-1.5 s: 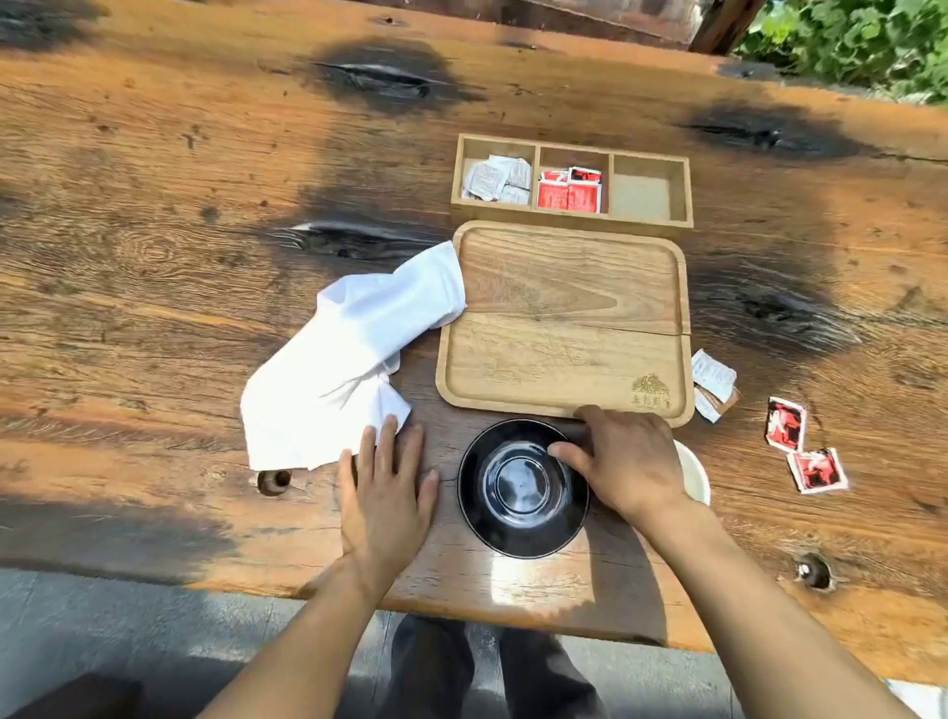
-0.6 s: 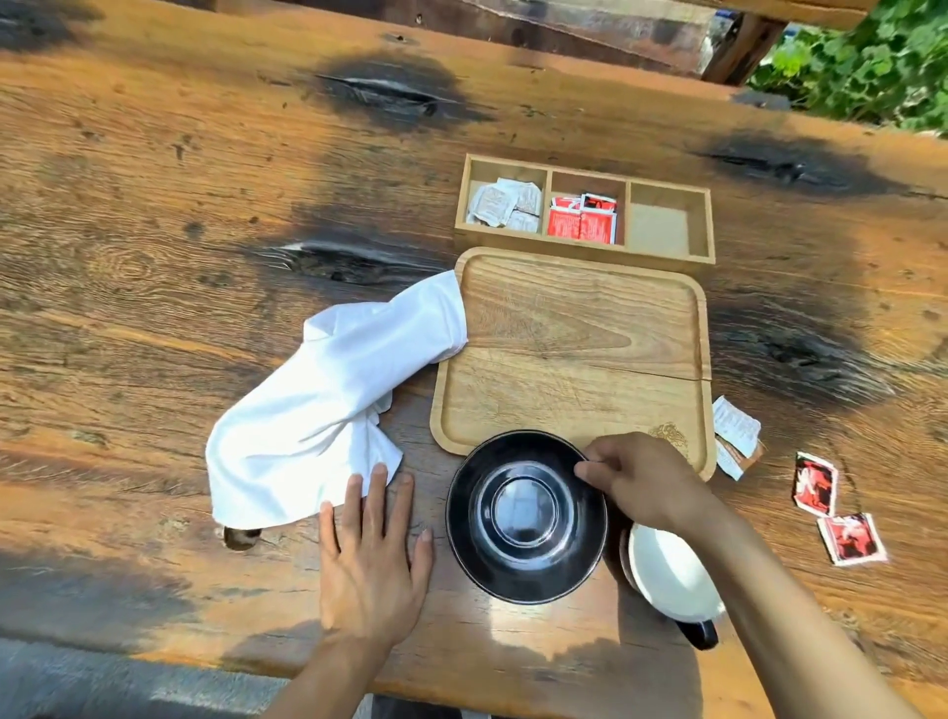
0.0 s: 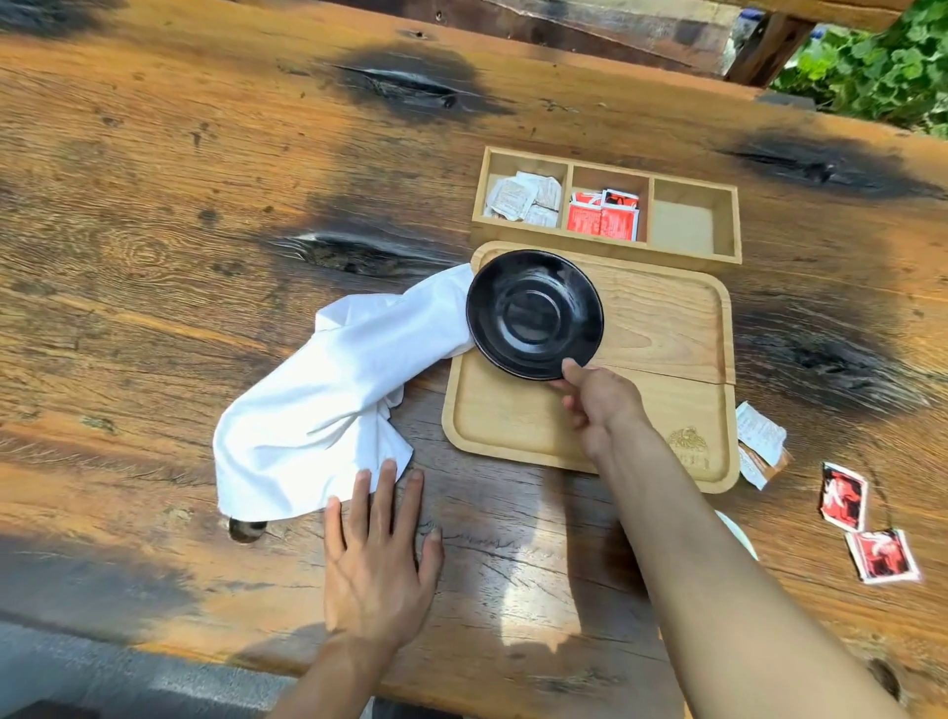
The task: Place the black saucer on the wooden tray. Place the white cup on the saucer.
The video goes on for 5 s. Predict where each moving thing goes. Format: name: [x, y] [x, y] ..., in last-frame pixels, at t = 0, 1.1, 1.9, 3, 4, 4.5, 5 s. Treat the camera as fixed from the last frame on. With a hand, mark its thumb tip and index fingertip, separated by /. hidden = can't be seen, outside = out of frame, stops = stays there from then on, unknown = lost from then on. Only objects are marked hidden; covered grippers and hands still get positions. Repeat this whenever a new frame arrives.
cup with white interior and black handle: [735, 537] [735, 537] [735, 537] [688, 569] [551, 311] stops
right hand: [558, 367]/[563, 372] [561, 398]/[547, 395] [707, 651]/[805, 611] [684, 631]/[671, 631] [560, 352]/[545, 370] [563, 343]/[545, 366] [568, 347]/[560, 365]

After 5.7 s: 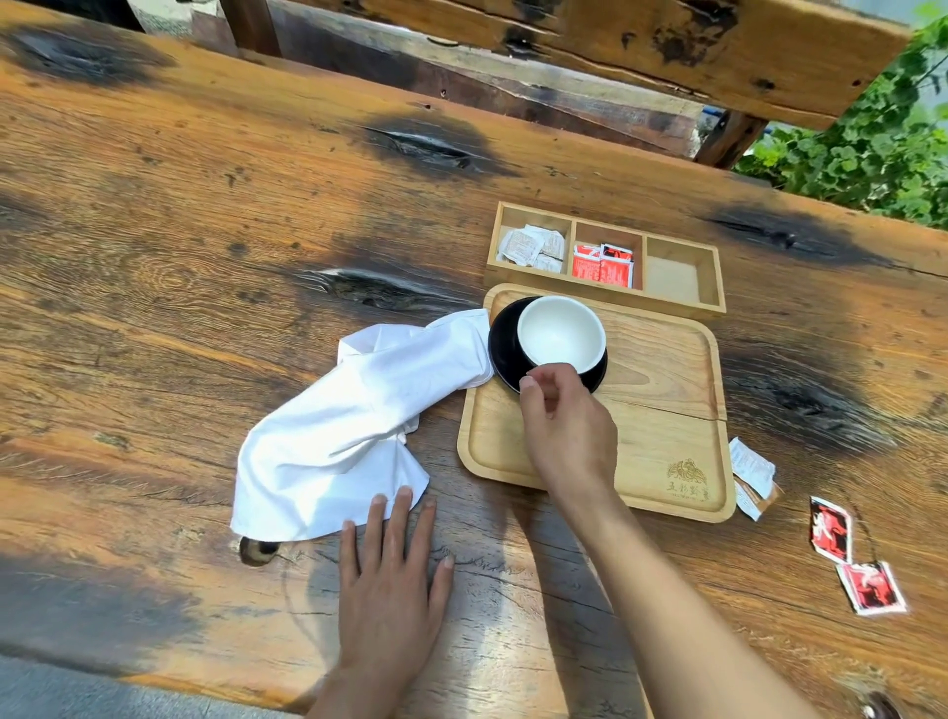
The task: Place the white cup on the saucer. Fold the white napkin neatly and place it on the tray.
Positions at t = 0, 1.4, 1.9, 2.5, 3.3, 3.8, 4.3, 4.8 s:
white cloth napkin: [350, 427] [354, 431] [353, 428] [340, 430] [330, 425] [427, 304] [727, 114] outside
left hand: [442, 558]/[422, 514] [247, 508]/[243, 490] [256, 507]/[269, 495] [208, 480]/[220, 477] [158, 490]/[154, 495] [44, 253]/[34, 263] outside outside
right hand: [532, 376]/[527, 379] [477, 342]/[470, 324] [479, 347]/[462, 317] [478, 342]/[466, 328] [505, 304]/[513, 305] [703, 217]/[704, 216] outside outside

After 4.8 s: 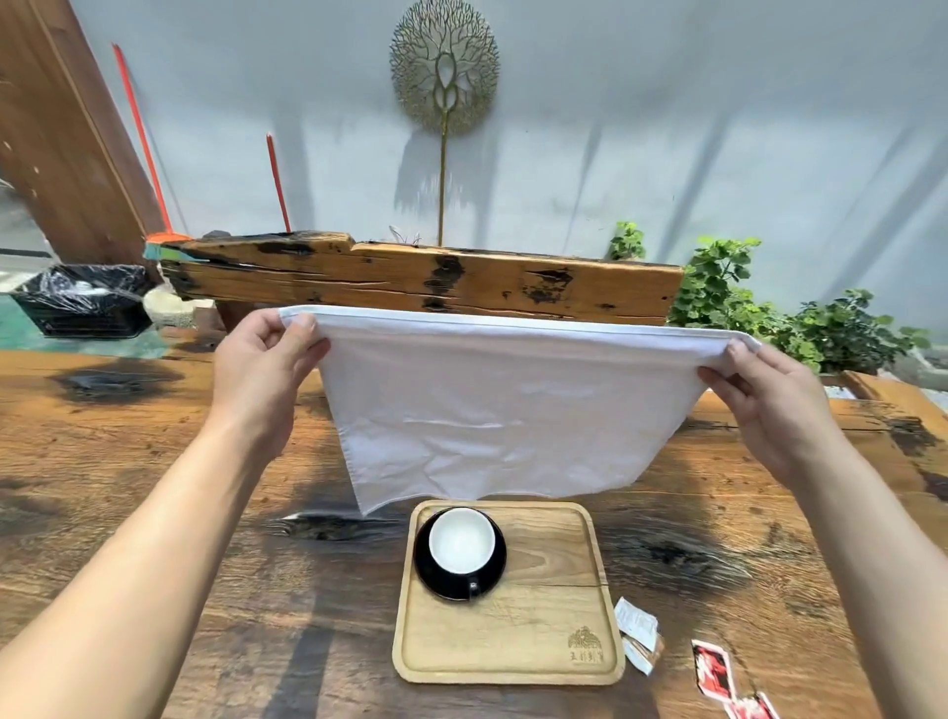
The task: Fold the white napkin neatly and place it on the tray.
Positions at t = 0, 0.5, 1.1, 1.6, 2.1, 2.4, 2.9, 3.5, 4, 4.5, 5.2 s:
white cloth napkin: [504, 403] [516, 482] [497, 631] outside outside outside outside outside outside [464, 685] [485, 583]
left hand: [310, 313]/[308, 323] [315, 426]/[320, 440] [324, 618]/[334, 634] outside outside [317, 708]/outside [321, 701]/[317, 713] [328, 706]/[323, 694] [324, 699]/[327, 706] [303, 604]/[309, 604] [484, 446]/[487, 431]
right hand: [727, 343]/[710, 337] [713, 430]/[686, 442] [680, 612]/[664, 621] outside [635, 677]/[653, 704] [622, 640]/[629, 665] [610, 632]/[623, 642] [617, 631]/[637, 671] [627, 635]/[637, 674] [619, 645]/[631, 669] outside

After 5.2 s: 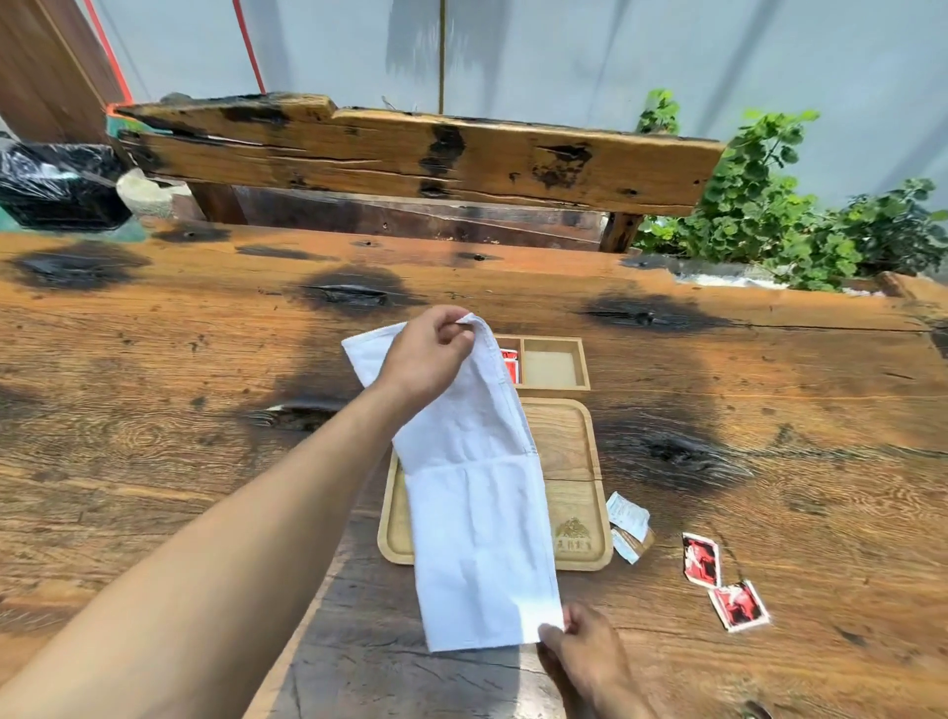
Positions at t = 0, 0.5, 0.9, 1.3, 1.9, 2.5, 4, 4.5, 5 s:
white cloth napkin: [468, 477] [489, 470] [480, 495] [477, 497] [477, 519] [476, 534] [512, 594] [517, 604] [520, 590]
left hand: [468, 331]/[473, 314] [559, 340]/[543, 318] [506, 374]/[500, 362] [388, 539]/[399, 551] [426, 632]/[426, 629] [403, 662]/[391, 675] [424, 565]/[434, 595] [438, 569]/[444, 597] [458, 512]/[462, 523]
right hand: [539, 627]/[551, 636] [528, 630]/[540, 637] [520, 626]/[545, 638] [527, 630]/[532, 638] [536, 647]/[545, 653] [546, 661]/[550, 660] [583, 555]/[599, 592] [584, 570]/[612, 598] [596, 526]/[601, 552]

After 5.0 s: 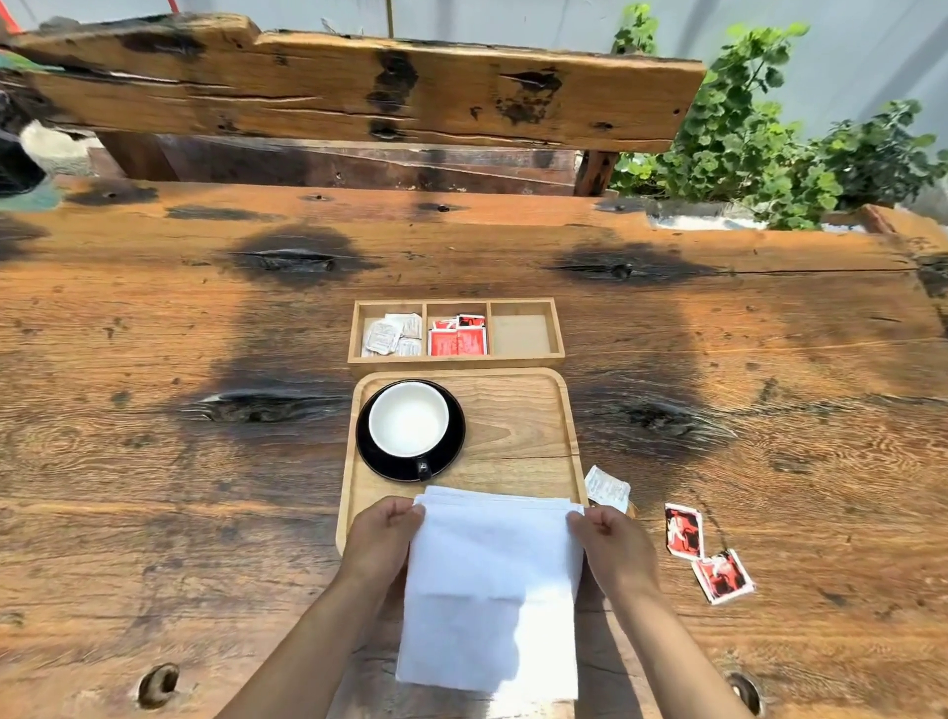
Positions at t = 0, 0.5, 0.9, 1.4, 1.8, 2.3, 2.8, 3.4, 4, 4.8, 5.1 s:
white cloth napkin: [492, 590] [491, 585] [492, 591] [478, 590] [469, 573] [468, 479] [451, 640] [450, 643] [449, 642] [442, 638] [433, 643]
left hand: [421, 509]/[426, 522] [425, 500]/[423, 496] [448, 499]/[452, 512] [446, 517]/[451, 531] [404, 505]/[419, 522] [374, 455]/[396, 463] [380, 611]/[396, 622] [379, 613]/[398, 618] [369, 608]/[364, 638] [355, 594]/[357, 611] [345, 592]/[373, 594]
right hand: [573, 512]/[579, 540] [568, 501]/[573, 513] [558, 509]/[570, 510] [542, 539]/[544, 535] [552, 508]/[543, 526] [564, 464]/[546, 474] [520, 611]/[518, 622] [511, 609]/[515, 614] [516, 593]/[523, 609] [527, 588]/[537, 611] [534, 566]/[495, 575]

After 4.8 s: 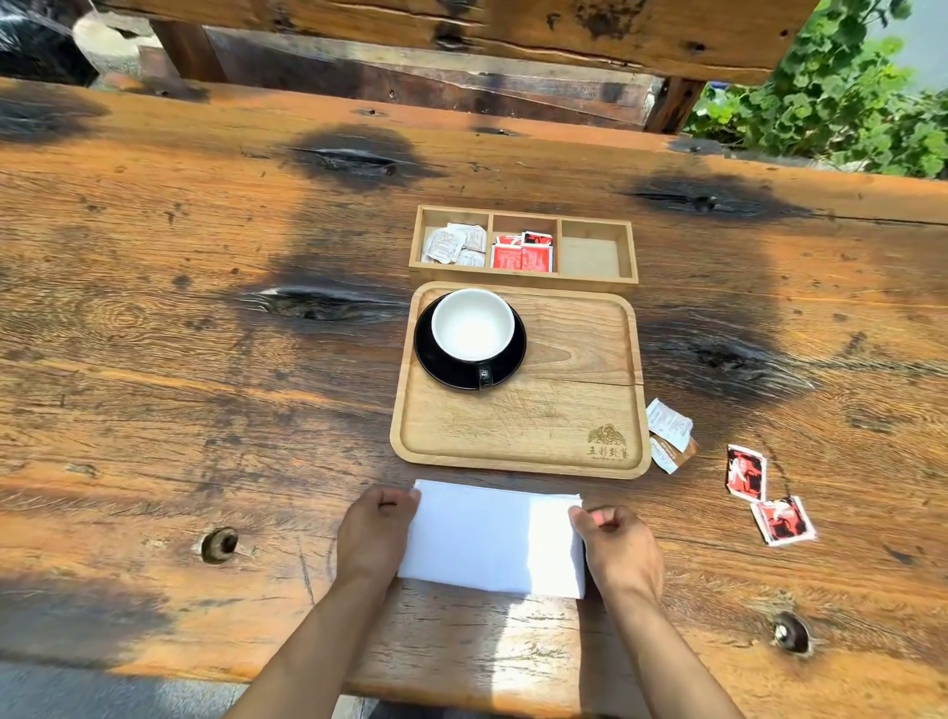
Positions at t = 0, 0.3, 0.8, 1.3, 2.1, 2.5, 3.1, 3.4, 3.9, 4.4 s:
white cloth napkin: [492, 538] [486, 539] [491, 540] [484, 548] [475, 579] [525, 517] [593, 392] [561, 491] [547, 528] [537, 555]
left hand: [409, 487]/[409, 503] [401, 482]/[428, 488] [410, 484]/[439, 501] [386, 555]/[388, 567] [496, 623]/[497, 619] [508, 512]/[492, 499] [549, 445]/[566, 415] [534, 506]/[551, 495] [517, 509]/[528, 514] [501, 507]/[491, 544]
right hand: [581, 504]/[588, 527] [595, 480]/[552, 486] [592, 481]/[545, 491] [552, 526]/[555, 498] [521, 594]/[521, 584] [573, 507]/[558, 487] [618, 456]/[623, 423] [588, 526]/[606, 545] [576, 539]/[595, 562] [570, 521]/[585, 561]

